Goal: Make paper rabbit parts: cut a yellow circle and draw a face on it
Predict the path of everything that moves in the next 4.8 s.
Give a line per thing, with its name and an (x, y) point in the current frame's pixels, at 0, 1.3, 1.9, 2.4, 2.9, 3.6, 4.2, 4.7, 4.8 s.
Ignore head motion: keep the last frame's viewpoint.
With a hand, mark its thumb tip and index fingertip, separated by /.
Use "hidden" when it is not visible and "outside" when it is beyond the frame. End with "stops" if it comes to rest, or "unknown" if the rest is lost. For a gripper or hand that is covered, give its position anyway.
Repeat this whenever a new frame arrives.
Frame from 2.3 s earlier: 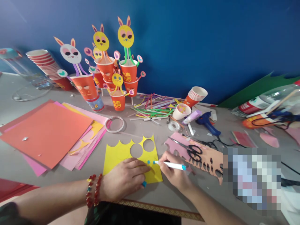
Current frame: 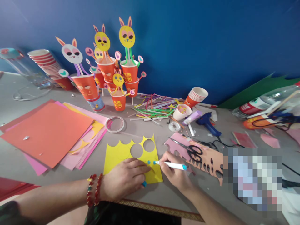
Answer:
white marker with blue end: (172, 165) (171, 166) (174, 164) (182, 166) (179, 174) (179, 189) (183, 178) (148, 132) (146, 132)
blue marker cap: (144, 184) (144, 184) (144, 184) (144, 183) (141, 175) (149, 191) (160, 184) (136, 132) (136, 131)
left hand: (145, 186)/(145, 182) (146, 185)/(145, 181) (145, 185)/(145, 181) (147, 187)/(145, 181) (145, 179)/(148, 176) (158, 206)/(152, 195) (163, 190)/(153, 189) (138, 134)/(135, 134) (137, 132)/(134, 132)
right hand: (162, 159)/(165, 168) (161, 160)/(164, 168) (162, 158)/(164, 165) (171, 159)/(169, 155) (169, 172)/(166, 174) (165, 197)/(162, 200) (180, 174)/(172, 190) (168, 179)/(175, 190) (179, 167)/(183, 177)

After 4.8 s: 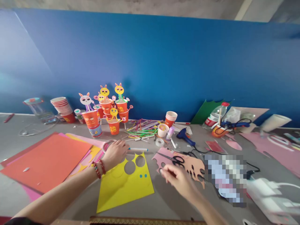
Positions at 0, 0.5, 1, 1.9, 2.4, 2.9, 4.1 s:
white marker with purple band: (173, 142) (173, 142) (177, 138) (161, 165) (160, 170) (183, 151) (160, 170)
left hand: (129, 148)/(127, 150) (133, 149)/(133, 147) (129, 153)/(129, 153) (143, 168)/(138, 169) (143, 182)/(136, 189) (130, 191)/(123, 199) (139, 201)/(136, 192)
right hand: (162, 169)/(167, 179) (188, 141)/(187, 143) (181, 142)/(182, 144) (151, 159)/(152, 165) (147, 166)/(151, 180) (172, 144)/(171, 154) (148, 167)/(150, 172)

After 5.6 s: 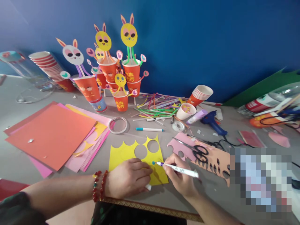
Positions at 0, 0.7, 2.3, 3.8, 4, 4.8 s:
white marker with purple band: (178, 169) (180, 173) (190, 176) (153, 127) stops
white marker with black band: (155, 119) (155, 119) (155, 119) (159, 116) (163, 122) (279, 194)
left hand: (151, 190)/(149, 182) (149, 183)/(154, 175) (176, 191)/(157, 186) (153, 119)/(151, 117) (155, 125)/(149, 129) (144, 172)/(136, 180)
right hand: (165, 163)/(168, 170) (166, 167)/(167, 169) (189, 170)/(186, 186) (178, 160)/(182, 169) (179, 160)/(177, 166) (238, 169)/(232, 176)

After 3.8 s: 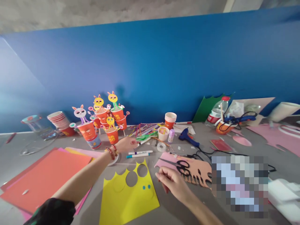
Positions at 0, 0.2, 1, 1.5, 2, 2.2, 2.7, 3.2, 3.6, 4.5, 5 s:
white marker with blue end: (138, 156) (138, 156) (138, 156) (138, 156) (138, 156) (138, 156) (138, 156) (137, 156) (136, 157) (160, 175) (160, 183)
blue marker cap: (129, 157) (129, 157) (129, 157) (129, 157) (129, 157) (129, 157) (129, 157) (129, 157) (129, 157) (143, 179) (134, 201)
white marker with black band: (143, 141) (143, 144) (197, 168) (165, 177) (163, 177) (165, 186) (156, 199) (144, 152) (135, 149) (136, 157) (136, 157)
left hand: (139, 145)/(138, 143) (137, 148)/(135, 153) (131, 191)/(126, 204) (137, 199)/(138, 200) (137, 206)/(142, 202) (137, 199)/(141, 197) (138, 203)/(137, 209) (129, 161)/(129, 166) (126, 153)/(126, 155) (145, 183)/(140, 185) (135, 202)/(137, 198)
right hand: (156, 172)/(163, 182) (156, 171)/(159, 181) (182, 162)/(182, 169) (153, 177)/(156, 179) (150, 178)/(153, 181) (151, 187)/(153, 191) (140, 190)/(147, 206) (136, 172)/(140, 176) (143, 157)/(143, 157) (142, 172)/(149, 182) (149, 181)/(149, 182)

